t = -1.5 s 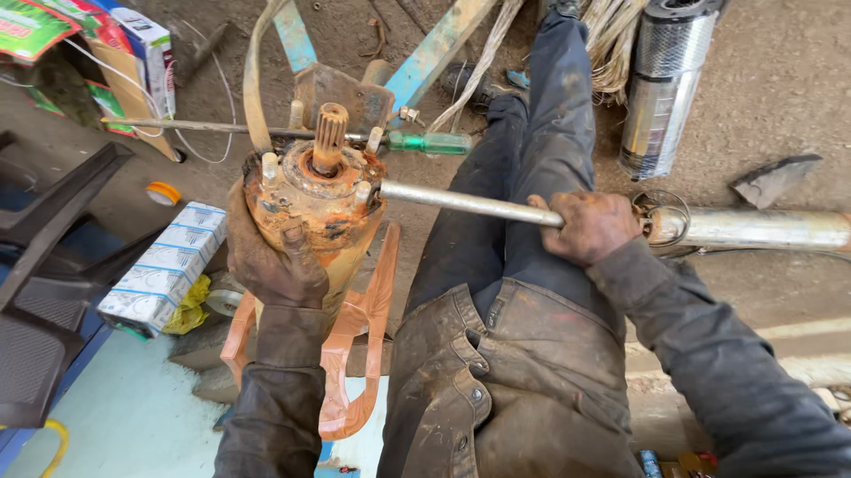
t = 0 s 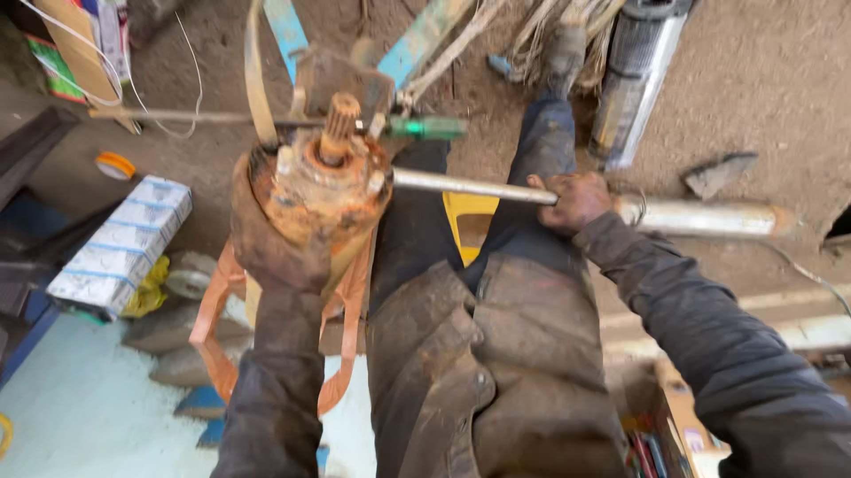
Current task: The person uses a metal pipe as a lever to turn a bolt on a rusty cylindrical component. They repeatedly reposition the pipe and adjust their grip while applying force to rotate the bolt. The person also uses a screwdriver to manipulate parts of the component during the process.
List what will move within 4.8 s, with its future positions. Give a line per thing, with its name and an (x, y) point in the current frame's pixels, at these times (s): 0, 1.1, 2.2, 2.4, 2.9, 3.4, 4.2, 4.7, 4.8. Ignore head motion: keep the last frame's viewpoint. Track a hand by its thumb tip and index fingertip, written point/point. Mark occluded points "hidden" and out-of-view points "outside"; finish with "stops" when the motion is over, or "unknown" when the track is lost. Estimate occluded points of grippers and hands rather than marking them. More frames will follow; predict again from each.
metal pipe: (512, 193) (547, 211) hidden hidden hidden (475, 164) (456, 173) (443, 180) (528, 236)
green-handled screwdriver: (286, 121) (286, 121) (286, 121) (286, 121) (286, 121) (286, 121) (346, 73) (325, 86) (326, 89)
rusty yellow cylindrical pump motor: (316, 219) (298, 236) (350, 208) (361, 210) (355, 225) (343, 222) (314, 224) stops
left hand: (341, 215)/(255, 165) (339, 177)/(247, 130) (287, 279)/(308, 260) (297, 273)/(316, 252) (308, 267)/(332, 252) (287, 278)/(314, 263) (249, 87)/(252, 89) (240, 63)/(237, 70) (238, 56)/(234, 58)
right hand: (530, 181)/(553, 194) (549, 241)/(572, 230) (438, 80)/(477, 77) (452, 88)/(496, 118) (425, 121)/(469, 141) (433, 106)/(477, 125) (404, 171)/(395, 119) (406, 188)/(426, 132) (420, 200)/(445, 155)

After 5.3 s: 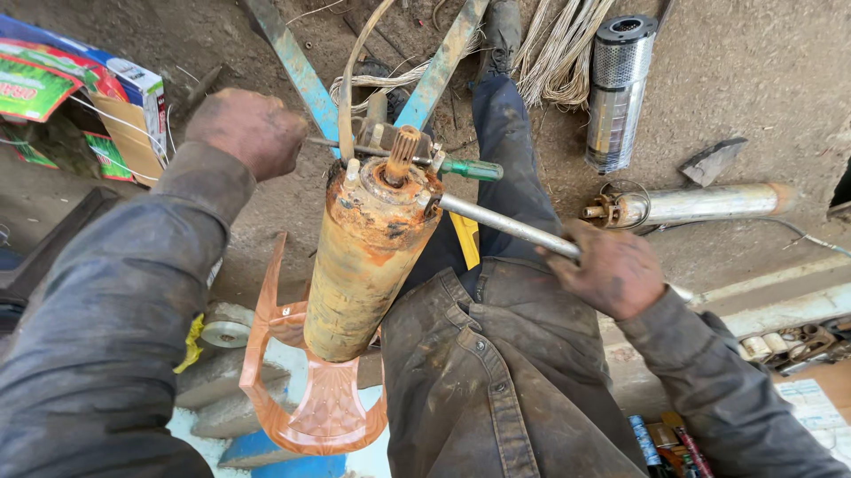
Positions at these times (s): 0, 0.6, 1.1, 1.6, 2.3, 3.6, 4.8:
metal pipe: (556, 244) (543, 206) (544, 221) (544, 227) (540, 238) (520, 219) (474, 167)
green-handled screwdriver: (366, 150) (364, 155) (360, 155) (375, 147) (380, 147) (384, 160) (381, 161)
left hand: (289, 146)/(283, 141) (276, 149)/(273, 154) (281, 158)/(271, 156) (285, 144)/(263, 139) (272, 127)/(275, 117) (328, 129)/(317, 128) (315, 138)/(319, 146)
right hand: (540, 257)/(558, 240) (548, 198)/(565, 201) (546, 235)/(558, 219) (537, 242)/(551, 229) (535, 238)/(552, 239) (516, 205)/(532, 214) (454, 107)/(469, 105)

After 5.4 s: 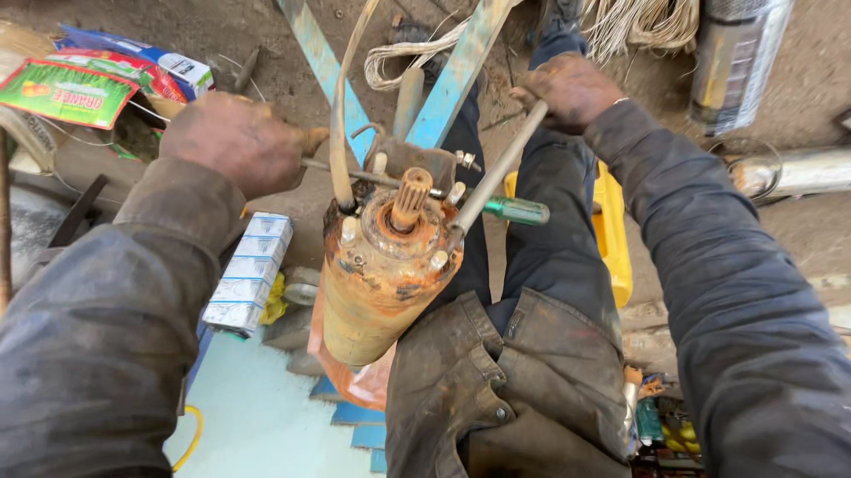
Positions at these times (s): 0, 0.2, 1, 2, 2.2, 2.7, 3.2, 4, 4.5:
metal pipe: (505, 163) (571, 118) (379, 323) (469, 130) (418, 130) (422, 127) (473, 118) (514, 119) (546, 109)
green-handled screwdriver: (382, 179) (380, 182) (362, 170) (376, 171) (351, 175) (345, 175) (293, 195) stops
rusty yellow cylindrical pump motor: (383, 281) (383, 281) (383, 281) (383, 281) (383, 281) (383, 281) (377, 311) (371, 318) (328, 284)
hex key: (453, 239) (463, 220) (438, 226) (456, 214) (446, 219) (446, 214) (468, 200) (498, 194) (531, 159)
left hand: (286, 157)/(273, 158) (293, 153)/(289, 150) (281, 160)/(276, 141) (269, 175)/(266, 163) (245, 174)/(257, 151) (254, 194)/(246, 155) (434, 252)/(438, 198) (409, 213)/(429, 202) (473, 235)/(455, 210)
right hand: (504, 98)/(525, 92) (590, 82)/(605, 87) (488, 239)/(465, 207) (456, 251)/(463, 228) (455, 255)/(466, 237) (452, 252)/(450, 240) (460, 249)/(463, 243) (466, 246)/(459, 226) (493, 229)/(493, 217)

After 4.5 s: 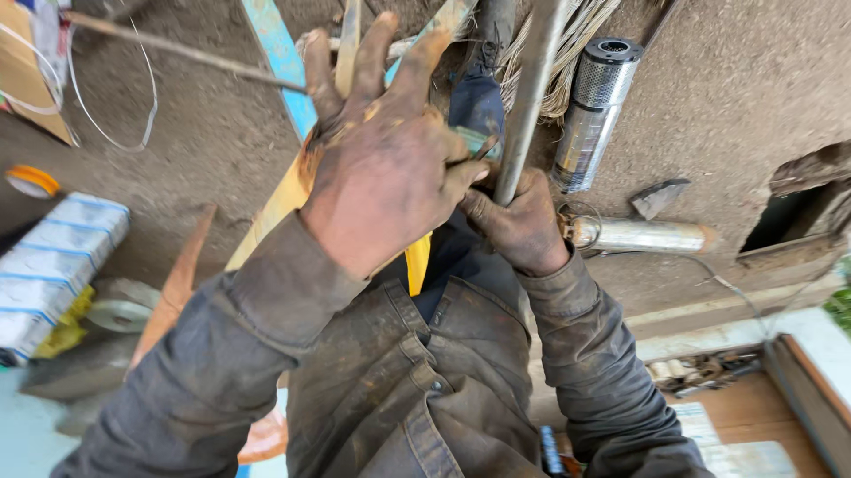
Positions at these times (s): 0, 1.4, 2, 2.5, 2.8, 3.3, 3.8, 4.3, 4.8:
metal pipe: (532, 86) (610, 286) (672, 363) (663, 367) (631, 382) outside outside (623, 360) (606, 354)
green-handled screwdriver: (279, 82) (279, 82) (279, 82) (279, 82) (279, 82) (385, 118) (353, 97) (372, 118) (391, 127)
rusty yellow cylindrical pump motor: (293, 212) (281, 256) (284, 231) (306, 253) stops
hex key: (484, 149) hidden hidden hidden hidden hidden hidden hidden (500, 210)
left hand: (471, 176)/(456, 150) (495, 134)/(507, 105) (503, 143)/(520, 114) (585, 144)/(544, 153) (562, 170)/(539, 159) (357, 90)/(335, 87) (251, 28)/(245, 38) (307, 70)/(308, 75) (316, 67)/(308, 66)
right hand: (463, 194)/(459, 186) (549, 267)/(545, 220) (642, 335)/(587, 289) (653, 397)/(589, 306) outside/(658, 443) unknown

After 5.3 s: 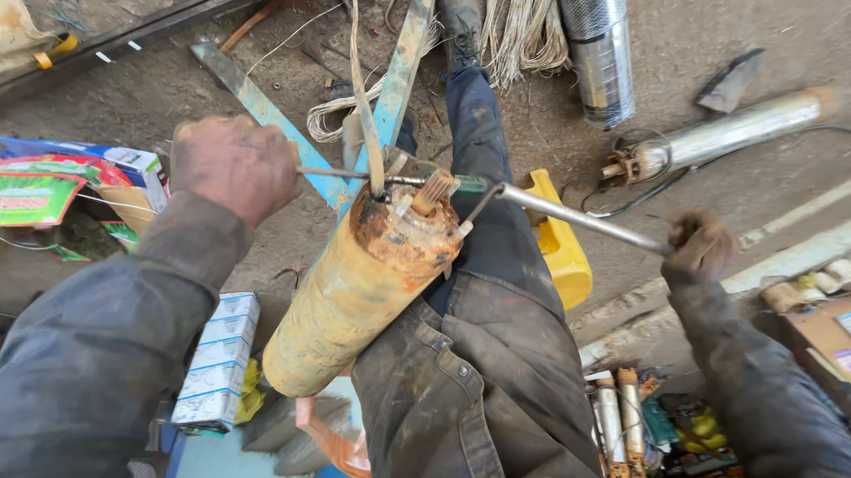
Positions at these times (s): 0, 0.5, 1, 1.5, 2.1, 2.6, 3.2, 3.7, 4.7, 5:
metal pipe: (598, 226) (499, 150) (395, 96) (471, 468) (563, 176) (372, 80) (650, 411) (494, 113) (588, 195) (455, 103)
green-handled screwdriver: (366, 177) (348, 184) (355, 177) (334, 157) (361, 169) (352, 173) (352, 148) (361, 171) (344, 161) (344, 170)
hex key: (483, 203) (487, 248) (494, 213) (469, 189) (447, 168) (443, 187) (561, 374) (463, 165) (450, 176) (447, 184)
left hand: (285, 155)/(256, 161) (285, 171)/(259, 184) (294, 149)/(291, 163) (288, 114)/(285, 114) (273, 138)/(266, 135) (266, 137)/(241, 149) (268, 120)/(245, 108) (286, 137)/(273, 133) (271, 153)/(250, 139) (267, 156)/(254, 146)
right hand: (715, 222)/(676, 220) (519, 58)/(473, 91) outside/(268, 13) outside/(435, 458) (681, 183)/(636, 166) (283, 44)/(305, 28) (655, 458)/(608, 403) (509, 49)/(491, 68) (653, 182)/(647, 183) (417, 30)/(416, 42)

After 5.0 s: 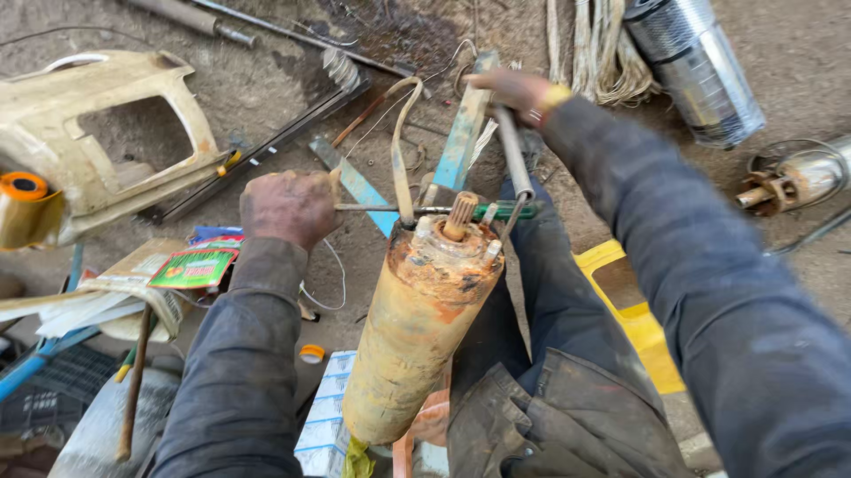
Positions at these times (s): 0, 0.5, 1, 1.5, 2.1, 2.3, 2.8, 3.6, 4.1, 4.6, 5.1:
metal pipe: (509, 139) (531, 333) (550, 182) (390, 394) (498, 150) (262, 142) (679, 242) (723, 297) (278, 164) (548, 172) (310, 33)
green-handled screwdriver: (392, 208) (391, 189) (405, 210) (401, 210) (397, 209) (383, 201) (401, 201) (392, 200) (393, 202) (395, 204) (407, 219)
hex key: (512, 220) (506, 226) (500, 231) (502, 232) (504, 234) (501, 231) (495, 223) (519, 232) (499, 225) (484, 220) hidden
left hand: (332, 205)/(324, 199) (343, 172)/(331, 171) (335, 187)/(319, 191) (343, 176)/(331, 169) (331, 177)/(320, 187) (333, 174)/(321, 179) (337, 197)/(320, 183) (335, 193)/(318, 184) (322, 200)/(307, 191) (330, 197)/(315, 190) (426, 235)/(414, 152)
right hand: (460, 81)/(465, 94) (489, 343)/(534, 324) (573, 101)/(563, 114) (438, 340)/(438, 296) (431, 74)/(431, 63) (231, 207)/(240, 139) (769, 227)/(731, 228) (825, 279)/(757, 279) (320, 204)/(306, 174) (560, 108)/(561, 103) (466, 192)/(448, 152)

